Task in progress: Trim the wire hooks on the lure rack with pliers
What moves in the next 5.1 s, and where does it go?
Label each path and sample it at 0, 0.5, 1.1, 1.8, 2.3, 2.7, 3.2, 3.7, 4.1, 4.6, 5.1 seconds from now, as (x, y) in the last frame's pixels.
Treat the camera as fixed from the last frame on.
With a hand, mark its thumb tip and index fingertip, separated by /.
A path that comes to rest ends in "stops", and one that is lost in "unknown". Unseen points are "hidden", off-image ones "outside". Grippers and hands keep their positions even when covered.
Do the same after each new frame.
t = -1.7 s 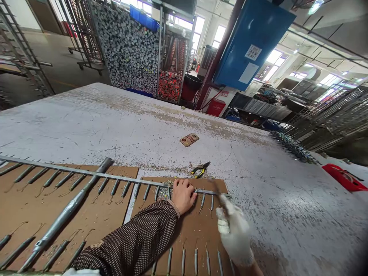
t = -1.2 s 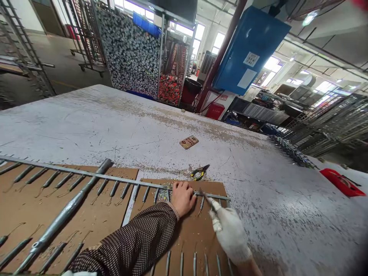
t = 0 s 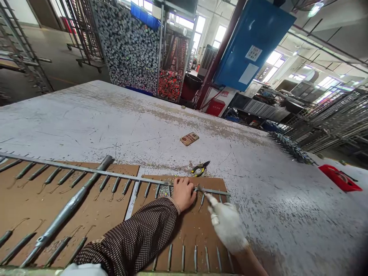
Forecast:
small metal hammer: (207, 197) (216, 194) (215, 199) (220, 193) (207, 199) (214, 201) (213, 195) (213, 201) (219, 194) (233, 217) (233, 221)
right hand: (217, 208)/(213, 194) (218, 206)/(214, 193) (220, 208)/(216, 195) (220, 207)/(216, 193) (217, 209)/(212, 196) (219, 211)/(215, 197) (217, 210)/(214, 195) (217, 208)/(212, 195) (222, 206)/(221, 193) (236, 228)/(235, 216) (238, 237)/(236, 225)

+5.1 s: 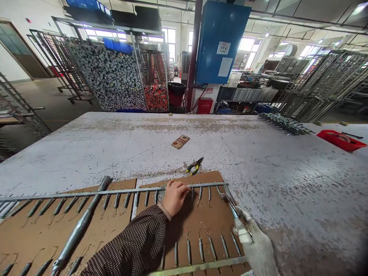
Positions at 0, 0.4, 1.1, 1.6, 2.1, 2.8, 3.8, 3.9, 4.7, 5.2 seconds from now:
small metal hammer: (232, 208) (232, 210) (226, 225) (225, 223) (225, 202) (215, 194) (211, 193) (217, 196) (219, 184) (212, 195)
left hand: (187, 190)/(190, 192) (183, 186)/(185, 186) (193, 194)/(195, 195) (199, 193)/(198, 193) (200, 188)/(199, 192) stops
right hand: (238, 222)/(237, 211) (237, 224)/(236, 213) (234, 239)/(228, 222) (232, 235)/(227, 220) (229, 210)/(227, 198) (221, 202)/(217, 193) stops

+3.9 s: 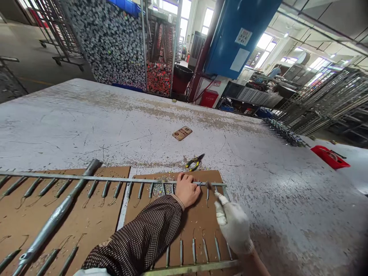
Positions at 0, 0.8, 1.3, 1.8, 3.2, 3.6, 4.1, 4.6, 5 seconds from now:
small metal hammer: (216, 196) (222, 186) (212, 195) (221, 189) (220, 193) (210, 192) (221, 190) (209, 191) (212, 195)

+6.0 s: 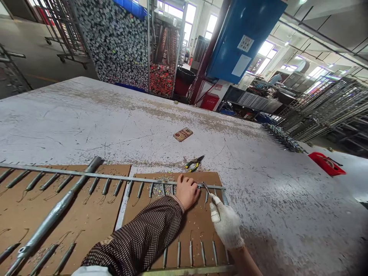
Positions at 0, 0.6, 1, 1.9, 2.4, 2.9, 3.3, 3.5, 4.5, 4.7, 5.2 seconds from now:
small metal hammer: (210, 195) (221, 191) (217, 189) (220, 190) (209, 195) (219, 190) (211, 194) (217, 193) (221, 191) (211, 195) (224, 187)
right hand: (214, 203)/(212, 194) (218, 204)/(219, 192) (218, 202)/(218, 192) (220, 202)/(220, 193) (218, 204)/(216, 198) (220, 202)/(219, 193) (219, 203)/(218, 196) (220, 202)/(219, 194) (222, 200)/(221, 191) (219, 201)/(217, 195) (223, 199)/(223, 190)

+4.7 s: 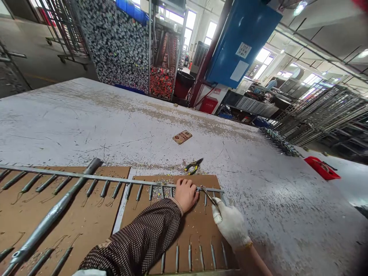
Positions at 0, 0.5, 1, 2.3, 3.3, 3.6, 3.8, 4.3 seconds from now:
small metal hammer: (210, 198) (224, 190) (214, 199) (221, 226) (228, 212) (222, 202) (228, 201) (218, 199)
left hand: (198, 191)/(195, 190) (198, 191)/(195, 191) (198, 191)/(195, 191) (193, 197)/(190, 197) (204, 190)/(202, 194) stops
right hand: (219, 204)/(217, 198) (223, 202)/(222, 193) (220, 205)/(219, 199) (226, 238)/(223, 228) (231, 217)/(229, 207) (225, 207)/(224, 197) (227, 208)/(226, 197) (226, 208)/(223, 197)

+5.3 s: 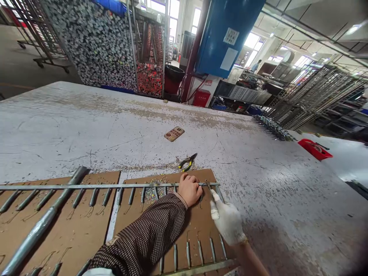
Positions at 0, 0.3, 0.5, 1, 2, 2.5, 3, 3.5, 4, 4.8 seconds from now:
small metal hammer: (211, 192) (211, 192) (222, 190) (212, 195) (213, 196) (219, 194) (216, 194) (212, 192) (217, 190) (223, 191)

